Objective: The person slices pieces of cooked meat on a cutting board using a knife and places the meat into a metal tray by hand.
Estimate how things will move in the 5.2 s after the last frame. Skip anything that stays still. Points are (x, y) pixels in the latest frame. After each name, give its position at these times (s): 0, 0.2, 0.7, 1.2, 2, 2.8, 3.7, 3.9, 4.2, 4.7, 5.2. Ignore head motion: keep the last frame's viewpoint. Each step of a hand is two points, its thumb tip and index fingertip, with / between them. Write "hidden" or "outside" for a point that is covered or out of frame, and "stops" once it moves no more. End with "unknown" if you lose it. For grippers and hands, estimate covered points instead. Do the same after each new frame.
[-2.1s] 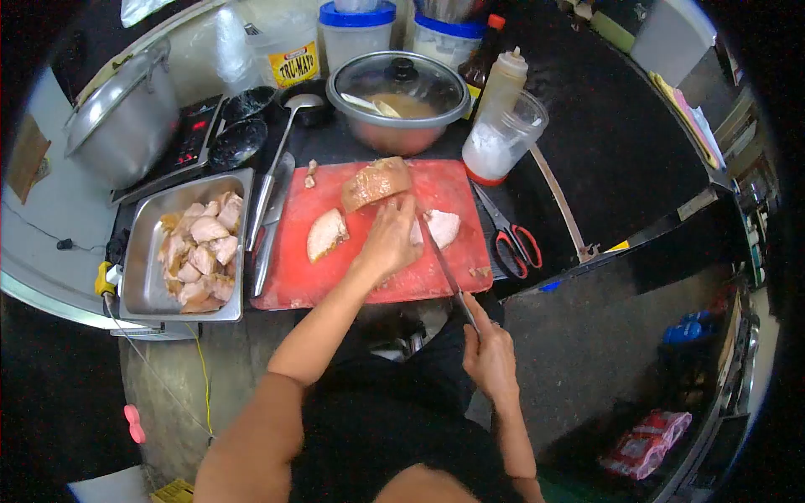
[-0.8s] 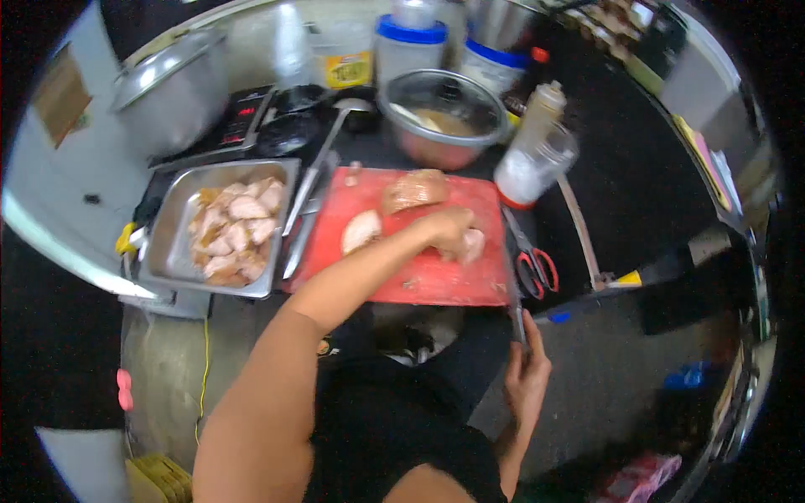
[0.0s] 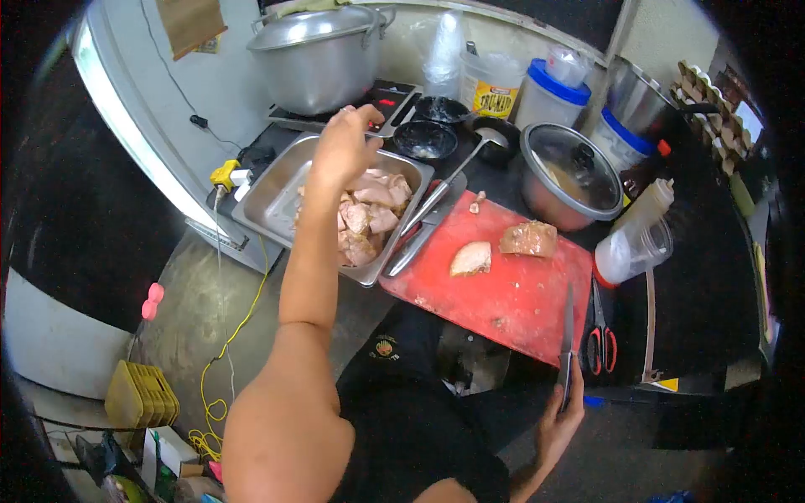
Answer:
black-handled kitchen knife: (567, 345) (565, 347) (562, 331) (561, 307) (571, 300) (555, 300) (555, 286) (555, 275) (557, 283) (561, 268) (562, 267)
large chunk of cooked pork with brown skin: (528, 239) (528, 239) (530, 240) (529, 250) (535, 256) (524, 257) stops
left hand: (378, 143)/(377, 122) (435, 174)/(437, 149) (538, 231)/(533, 215) (548, 229)/(519, 229) (540, 258)/(547, 235) (526, 265)/(535, 237) (529, 269)/(534, 239) stops
right hand: (562, 384)/(575, 356) (562, 386)/(575, 356) (551, 369)/(570, 344) (549, 341)/(568, 314) (555, 337)/(575, 311) (533, 357)/(562, 320) (538, 337)/(561, 303) (539, 323)/(560, 291) (543, 331)/(562, 299) (557, 301)/(562, 280) (563, 289)/(564, 277)

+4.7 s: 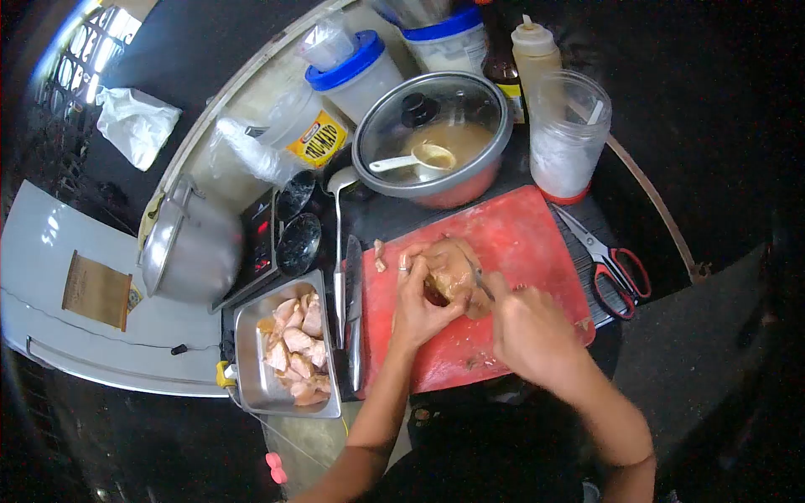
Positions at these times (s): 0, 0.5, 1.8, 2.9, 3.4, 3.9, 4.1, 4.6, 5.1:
black-handled kitchen knife: (479, 278) (479, 276) (490, 322) (490, 323) (489, 324) (488, 322) (491, 325) (491, 334) (500, 326)
right hand: (499, 320)/(493, 287) (497, 302)/(493, 283) (503, 388)/(508, 334) (503, 378)/(505, 329) (499, 379)/(503, 329) (498, 374)/(500, 329) (502, 376)/(505, 333) (505, 394)/(507, 351) (521, 400)/(526, 350)

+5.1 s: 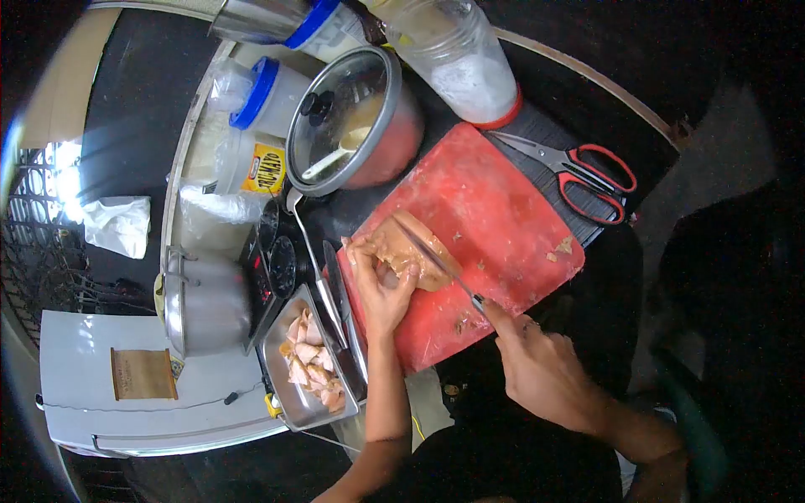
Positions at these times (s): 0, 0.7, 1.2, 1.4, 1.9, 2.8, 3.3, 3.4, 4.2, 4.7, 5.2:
black-handled kitchen knife: (458, 282) (436, 258) (436, 254) (427, 243) (451, 270) (532, 338) (471, 314) (473, 311) (460, 310) (496, 335) (513, 319)
large chunk of cooked pork with brown skin: (409, 251) (405, 251) (405, 250) (405, 248) (407, 252) (410, 249) (385, 263) (374, 271) (375, 282) (369, 284) (369, 284)
left hand: (413, 262)/(378, 241) (421, 264)/(383, 236) (415, 262)/(383, 238) (417, 262)/(382, 236) (414, 264)/(382, 238) (402, 249)/(388, 215) (423, 295)/(401, 270) (408, 302)/(387, 280) (380, 297)/(369, 282) (437, 250)/(422, 209) (455, 270)/(429, 243)
right hand: (511, 356)/(495, 300) (477, 310)/(461, 265) (473, 299)/(461, 270) (461, 292)/(444, 240) (489, 322)/(474, 283) (570, 381)/(563, 352) (509, 350)/(495, 322) (512, 348)/(500, 318) (494, 338)/(480, 316) (531, 364)/(523, 335) (558, 368)/(547, 330)

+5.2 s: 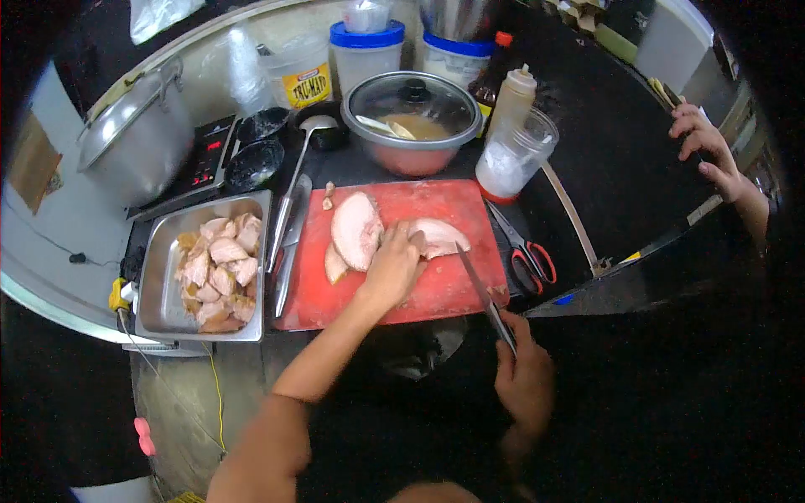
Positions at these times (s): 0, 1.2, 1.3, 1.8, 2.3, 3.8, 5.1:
black-handled kitchen knife: (485, 299) (446, 269) (445, 269) (441, 264) (442, 268) (461, 272) (513, 328)
left hand: (421, 262)/(421, 231) (423, 277)/(416, 244) (423, 277)/(416, 245) (423, 276)/(418, 247) (421, 278)/(417, 245) (436, 271)/(440, 249) (449, 257)/(454, 241)
right hand: (503, 343)/(506, 314) (467, 305)/(462, 282) (466, 307)/(461, 283) (463, 301)/(455, 272) (457, 301)/(450, 275) (474, 313)/(474, 284) (527, 370)/(531, 342)

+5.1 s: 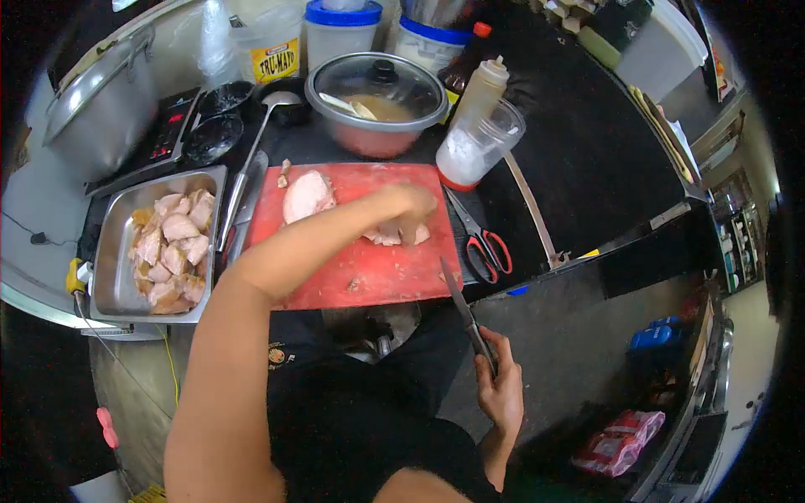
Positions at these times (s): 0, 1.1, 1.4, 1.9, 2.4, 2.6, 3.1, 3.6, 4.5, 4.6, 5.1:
black-handled kitchen knife: (467, 316) (444, 308) (445, 309) (456, 309) (428, 300) (430, 299) (371, 262) (383, 262) (439, 257) (442, 264) (437, 272)
large chunk of cooked pork with brown skin: (308, 200) (308, 200) (308, 200) (308, 200) (308, 200) (308, 200) (315, 210) (340, 216) (385, 205) (388, 208) (386, 217)
half-moon slice of cooked pork: (399, 233) (385, 233) (384, 226) (307, 163) (139, 214) hidden hidden hidden hidden hidden hidden
left hand: (403, 242)/(409, 225) (367, 241)/(399, 231) (376, 240)/(397, 226) (316, 191)/(330, 160) (148, 182)/(160, 123) (191, 190)/(195, 136) (303, 192)/(293, 174) (337, 213)/(336, 184) (368, 203)/(372, 176) (380, 205)/(394, 174) (366, 222)/(409, 197)
right hand: (480, 359)/(485, 331) (464, 350)/(464, 323) (463, 350)/(464, 323) (470, 353)/(472, 326) (450, 340)/(449, 310) (452, 343)/(451, 313) (394, 303)/(391, 269) (400, 302)/(400, 267) (442, 300)/(453, 266) (446, 305)/(455, 272) (440, 312)/(449, 283)

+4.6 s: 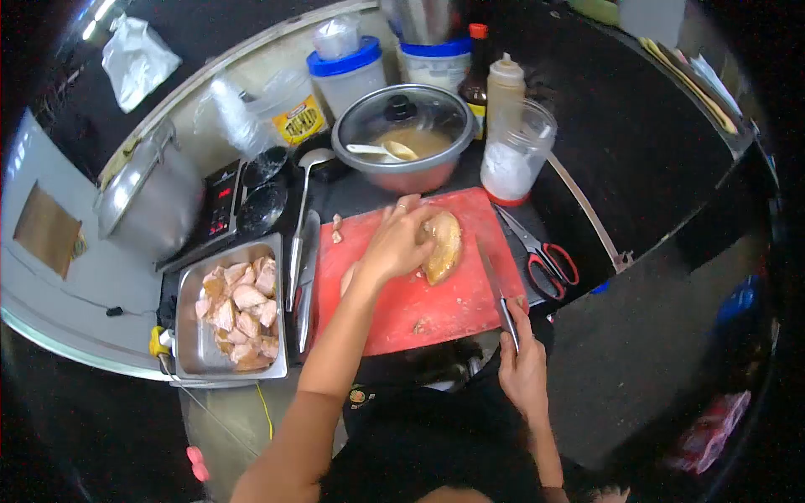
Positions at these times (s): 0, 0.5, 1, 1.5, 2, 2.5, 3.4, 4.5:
black-handled kitchen knife: (498, 294) (497, 301) (472, 307) (457, 321) (444, 315) (447, 308) (454, 307) (494, 252)
large chunk of cooked pork with brown skin: (439, 245) (448, 253) (442, 265) (409, 278) (391, 282) (388, 277) (395, 290) (400, 282)
left hand: (430, 244)/(436, 211) (422, 262)/(459, 228) (416, 282)/(429, 240) (416, 314)/(396, 266) (403, 309)/(379, 266) (385, 304)/(373, 263) (384, 297)/(394, 260) (390, 292)/(400, 256)
right hand: (507, 334)/(512, 301) (504, 341)/(510, 310) (487, 344)/(486, 313) (477, 364)/(474, 326) (471, 356)/(461, 320) (472, 347)/(461, 311) (488, 347)/(477, 309) (529, 281)/(515, 248)

